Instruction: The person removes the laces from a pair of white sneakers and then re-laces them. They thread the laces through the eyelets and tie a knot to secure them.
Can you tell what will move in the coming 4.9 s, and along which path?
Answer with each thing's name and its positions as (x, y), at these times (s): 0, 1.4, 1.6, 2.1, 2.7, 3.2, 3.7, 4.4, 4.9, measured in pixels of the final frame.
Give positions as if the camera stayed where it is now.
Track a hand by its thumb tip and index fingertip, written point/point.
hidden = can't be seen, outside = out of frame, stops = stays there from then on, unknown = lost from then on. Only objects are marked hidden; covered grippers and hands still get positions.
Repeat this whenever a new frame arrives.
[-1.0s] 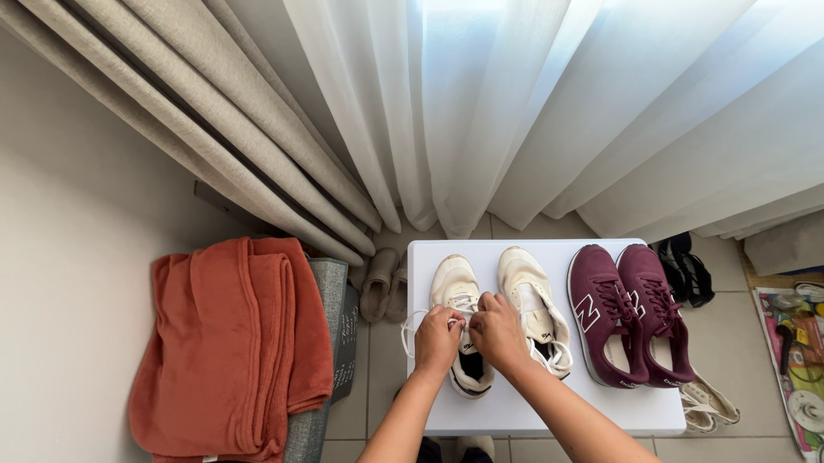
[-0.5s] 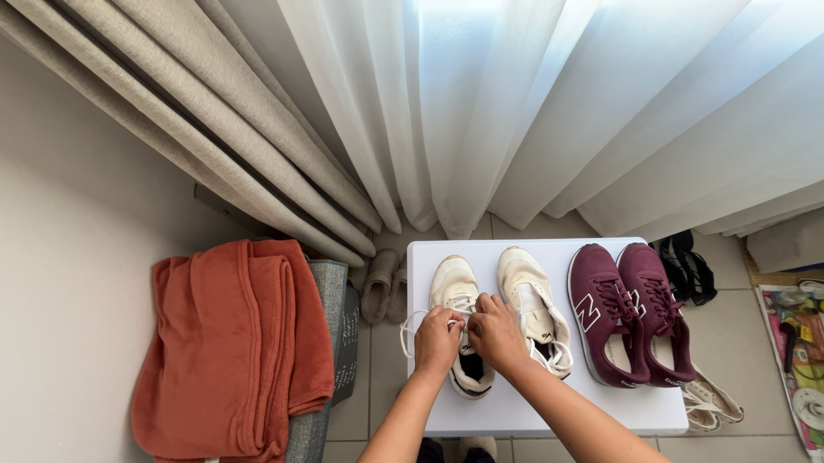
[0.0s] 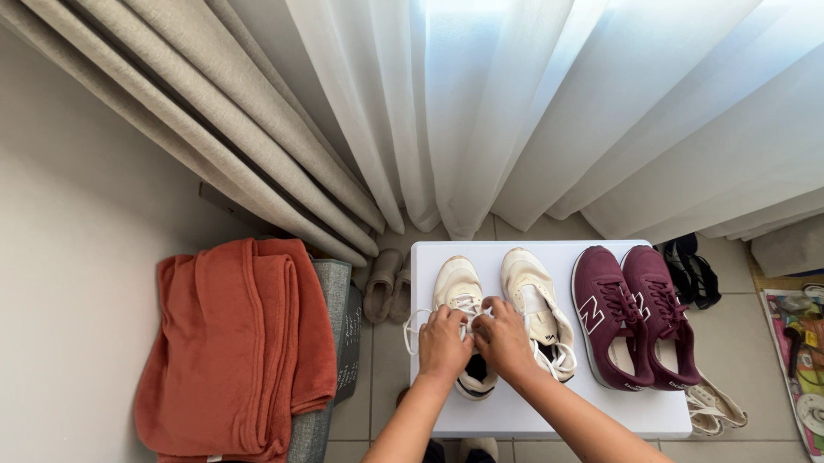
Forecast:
white shoelace: (469, 316) (466, 314) (467, 314) (467, 315) (502, 314) (470, 319) (470, 316) (475, 322) (491, 302)
left hand: (468, 335)/(464, 322) (464, 334)/(461, 320) (463, 334)/(461, 321) (465, 332)/(461, 319) (448, 327)/(450, 317) (459, 314)/(448, 301) (460, 320)/(460, 314) (466, 330)/(464, 314) (512, 302)/(519, 301)
right hand: (478, 334)/(477, 328) (478, 332)/(481, 328) (476, 333)/(476, 327) (483, 327)/(488, 323) (654, 269)/(648, 270) (485, 329)/(493, 322) (487, 326)/(489, 325) (486, 330)/(495, 326) (526, 270)/(515, 269)

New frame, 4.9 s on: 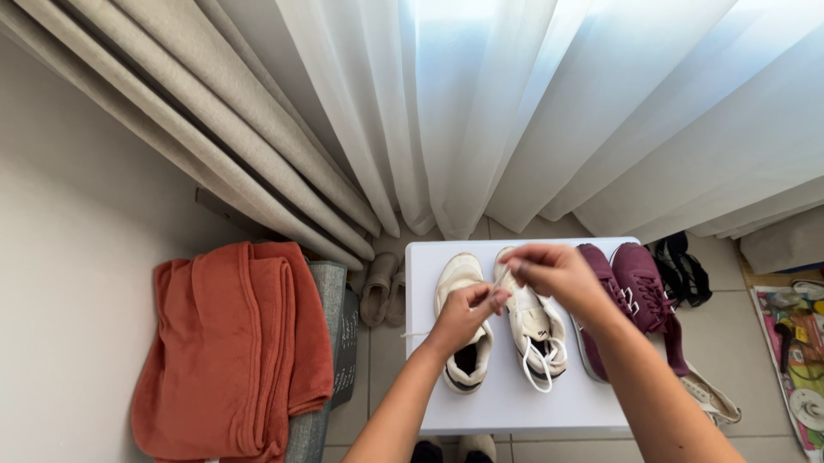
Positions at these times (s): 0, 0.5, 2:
white shoelace: (483, 297) (486, 285) (467, 310)
left hand: (502, 296)/(509, 296) (513, 229)/(524, 221) (478, 318)/(477, 322)
right hand: (515, 265)/(505, 264) (524, 258)/(509, 266) (488, 329)/(482, 317)

